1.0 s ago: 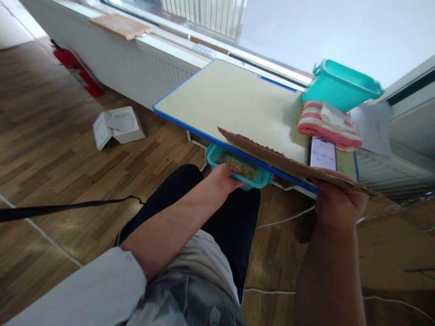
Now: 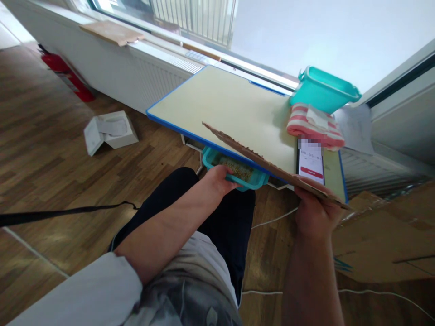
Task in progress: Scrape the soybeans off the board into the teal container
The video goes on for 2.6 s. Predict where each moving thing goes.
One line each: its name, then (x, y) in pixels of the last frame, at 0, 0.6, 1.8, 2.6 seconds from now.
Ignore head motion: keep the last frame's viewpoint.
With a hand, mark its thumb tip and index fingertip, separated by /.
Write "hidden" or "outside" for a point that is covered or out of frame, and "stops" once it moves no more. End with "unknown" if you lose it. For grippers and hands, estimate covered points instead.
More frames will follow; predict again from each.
brown cardboard sheet: (272, 168) (269, 164) (289, 163) (202, 214)
right hand: (298, 185)/(299, 178) (290, 187)/(291, 177) (310, 187)/(319, 180) (238, 258)/(232, 235)

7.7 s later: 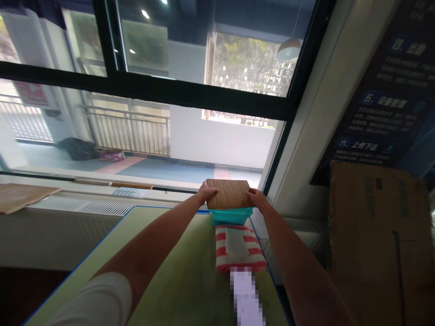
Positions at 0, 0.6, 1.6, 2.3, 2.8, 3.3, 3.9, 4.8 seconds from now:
white paper tissue: (237, 244) (237, 244) (234, 233) (190, 246) (126, 321) outside outside outside
right hand: (248, 192)/(248, 192) (245, 196)/(247, 198) (235, 240)/(236, 230) (179, 258)/(187, 239) outside/(128, 305) outside outside outside

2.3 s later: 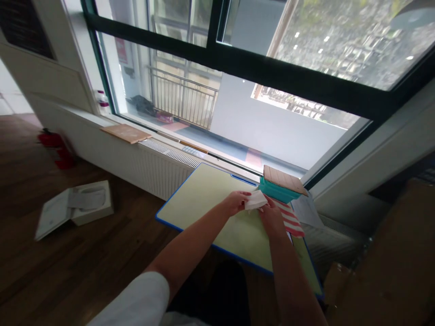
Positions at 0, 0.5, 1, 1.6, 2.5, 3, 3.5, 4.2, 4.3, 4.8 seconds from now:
white paper tissue: (256, 200) (226, 220) (204, 221) (198, 216) (212, 218) (214, 223) (210, 225) (209, 199) (210, 191) (212, 170)
left hand: (253, 199)/(253, 195) (217, 236)/(218, 229) (188, 220)/(189, 221) (191, 210)/(201, 216) (198, 211)/(203, 211) (196, 218)/(201, 210) (179, 216)/(180, 210) (205, 203)/(207, 194) (206, 195)/(208, 187) (210, 170)/(211, 166)
right hand: (257, 202)/(257, 194) (234, 219)/(234, 212) (224, 232)/(222, 224) (206, 238)/(206, 233) (229, 231)/(227, 232) (231, 232)/(234, 225) (224, 211)/(223, 206) (204, 205)/(210, 197) (205, 196)/(212, 190) (209, 169)/(215, 167)

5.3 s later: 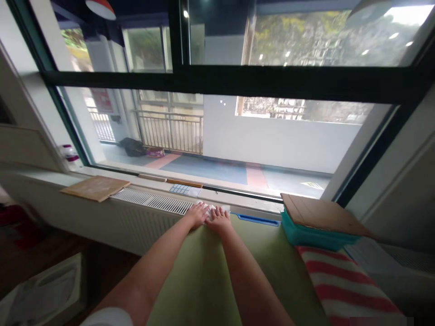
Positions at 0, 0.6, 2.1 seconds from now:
white paper tissue: (211, 212) (197, 266) (221, 232)
left hand: (208, 216)/(209, 207) (191, 273)/(196, 254) (217, 236)/(217, 223)
right hand: (206, 218)/(213, 209) (193, 285)/(200, 261) (219, 241)/(223, 228)

